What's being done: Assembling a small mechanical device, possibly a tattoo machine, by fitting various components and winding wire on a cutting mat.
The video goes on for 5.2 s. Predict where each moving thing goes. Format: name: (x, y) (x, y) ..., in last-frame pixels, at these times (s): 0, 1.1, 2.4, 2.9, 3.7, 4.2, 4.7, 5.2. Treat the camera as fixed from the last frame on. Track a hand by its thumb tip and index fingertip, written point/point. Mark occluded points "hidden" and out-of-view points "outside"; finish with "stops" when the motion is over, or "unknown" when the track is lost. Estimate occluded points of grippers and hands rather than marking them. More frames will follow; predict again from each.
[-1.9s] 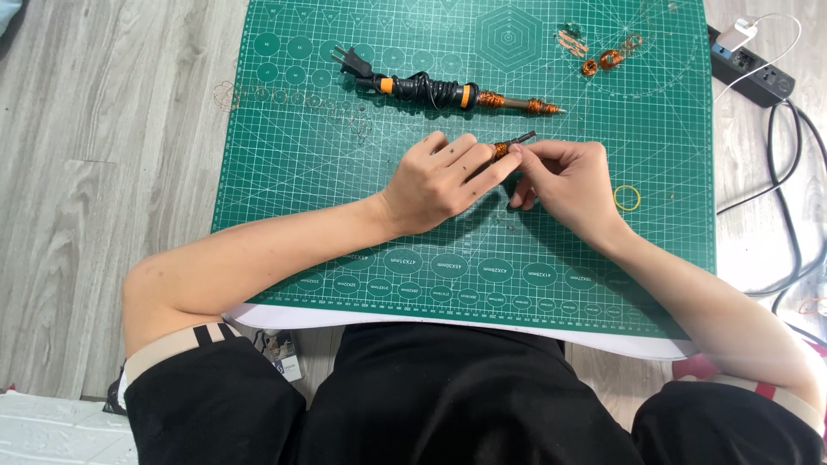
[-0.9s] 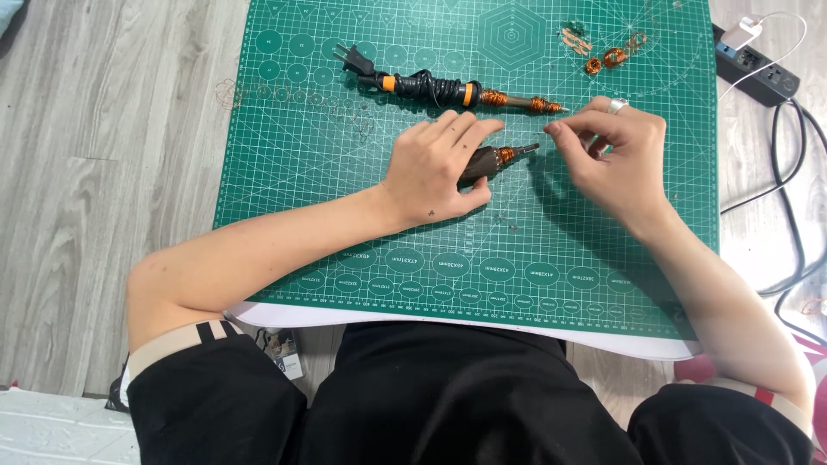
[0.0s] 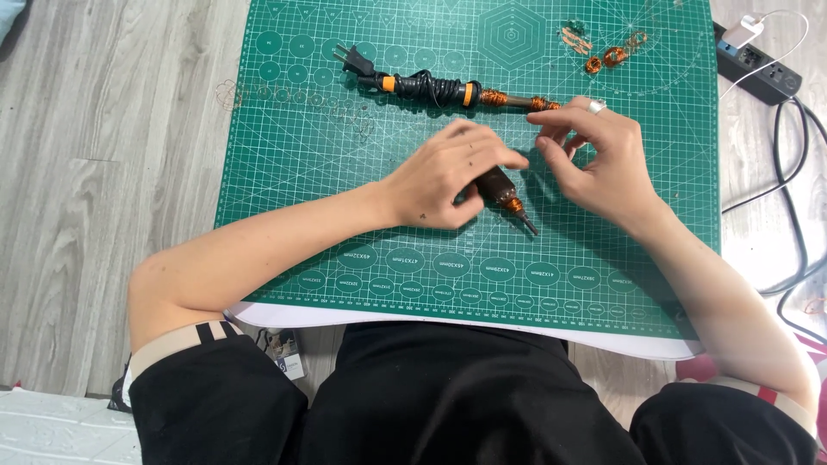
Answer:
motor armature with copper windings: (494, 185) (517, 187) (520, 192) (509, 212) stops
loosely coiled thin copper wire: (293, 99) (293, 99) (322, 105) (329, 109) (336, 119) (338, 123) stops
left hand: (475, 187)/(525, 169) (359, 138)/(379, 137) (493, 164)/(517, 165) (496, 181)/(520, 177) (493, 221)/(487, 188) (490, 222)/(495, 187) (496, 207)/(495, 179) (484, 164)/(521, 143)
right hand: (541, 137)/(530, 122) (500, 202)/(499, 159) (510, 179)/(509, 126) (510, 165)/(511, 157) (546, 119)/(550, 111) (563, 118)/(564, 93) (552, 128)/(558, 123) (526, 158)/(525, 146)

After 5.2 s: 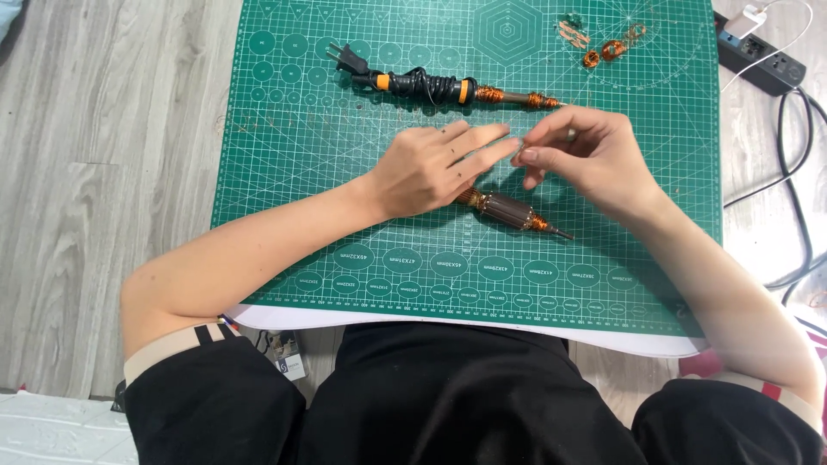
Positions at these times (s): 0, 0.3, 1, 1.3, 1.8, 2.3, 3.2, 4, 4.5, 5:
motor armature with copper windings: (508, 211) (508, 211) (508, 211) (508, 211) (508, 211) (508, 211) (508, 211) (508, 211) (508, 211) (501, 233)
loosely coiled thin copper wire: (333, 127) (332, 126) (318, 125) (319, 124) (314, 125) (316, 124) (288, 108) (310, 121) (295, 128) (297, 123)
left hand: (482, 163)/(518, 141) (493, 161)/(491, 158) (479, 143)/(479, 147) (479, 141)/(476, 147) (474, 138)/(468, 146) (483, 162)/(488, 170) (395, 63)/(460, 110) (477, 143)/(487, 142) (473, 127)/(476, 137) (466, 126)/(467, 132)
right hand: (524, 157)/(523, 145) (522, 158)/(530, 152) (532, 146)/(533, 133) (532, 152)/(528, 146) (535, 146)/(534, 143) (505, 168)/(505, 162) (428, 200)/(432, 194) (473, 159)/(478, 169) (489, 134)/(481, 134) (476, 261)/(477, 221)

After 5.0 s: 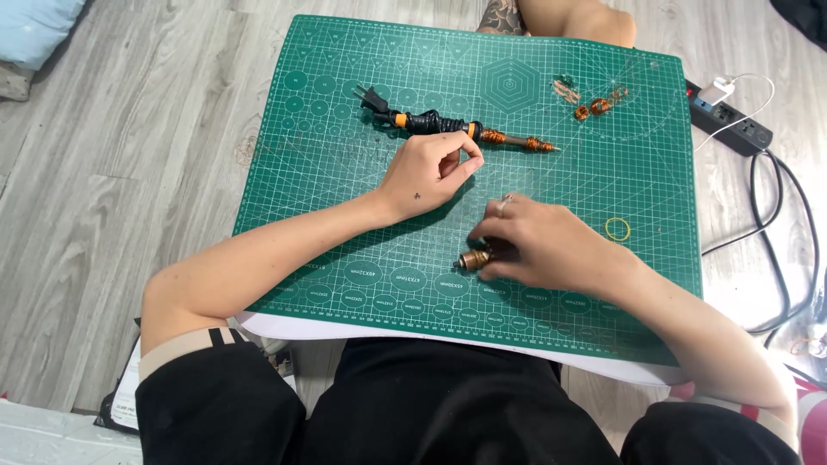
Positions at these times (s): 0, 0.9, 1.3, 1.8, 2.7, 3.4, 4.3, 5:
motor armature with copper windings: (504, 254) (537, 200) (514, 225) (532, 206) (532, 206) (531, 202) (526, 193) (536, 188)
left hand: (476, 159)/(476, 164) (482, 172)/(488, 156) (491, 181)/(493, 160) (488, 196)/(497, 181) (491, 179)/(500, 183) (491, 174)/(498, 181) stops
right hand: (480, 279)/(482, 242) (507, 206)/(509, 164) (481, 229)/(471, 190) (500, 203)/(494, 180) (500, 202)/(505, 167) (497, 205)/(512, 170) (503, 202)/(515, 168) (512, 191)/(527, 160)

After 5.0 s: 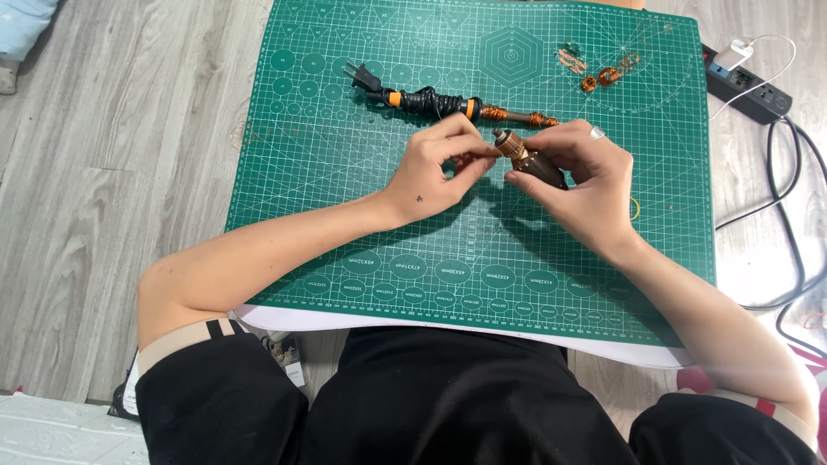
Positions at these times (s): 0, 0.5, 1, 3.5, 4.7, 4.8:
motor armature with copper windings: (538, 169) (537, 176) (517, 190) (505, 217) stops
loosely coiled thin copper wire: (323, 136) (327, 139) (328, 141) hidden (681, 199) (676, 196)
right hand: (512, 174)/(527, 140) (520, 177)/(536, 128) (518, 176)/(529, 129) (709, 92)/(758, 35) (531, 184)/(531, 166) (531, 178)/(529, 170)

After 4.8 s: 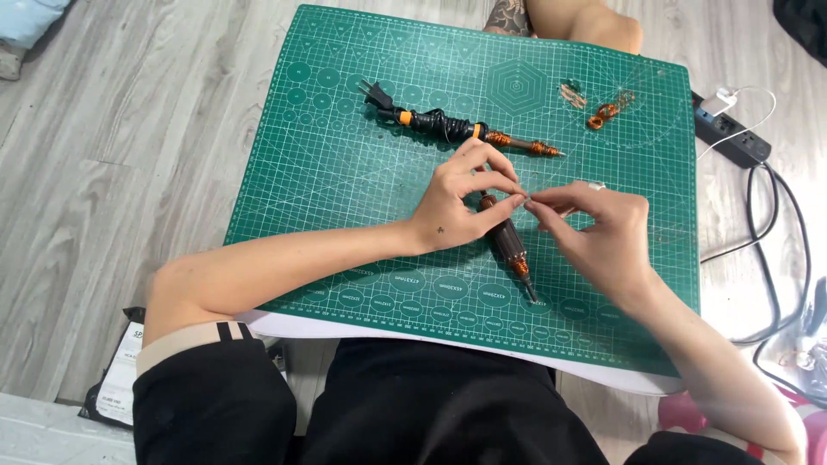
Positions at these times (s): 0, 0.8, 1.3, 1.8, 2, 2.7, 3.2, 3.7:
left hand: (524, 199)/(522, 200) (511, 189)/(510, 190) (504, 192)/(503, 197) (514, 205)/(509, 187) (518, 224)/(508, 203) (525, 241)/(513, 226) (524, 262)/(516, 234) (501, 244)/(522, 229)
right hand: (531, 205)/(529, 197) (532, 203)/(521, 208) (533, 203)/(518, 207) (547, 195)/(534, 196) (561, 188)/(547, 186) stops

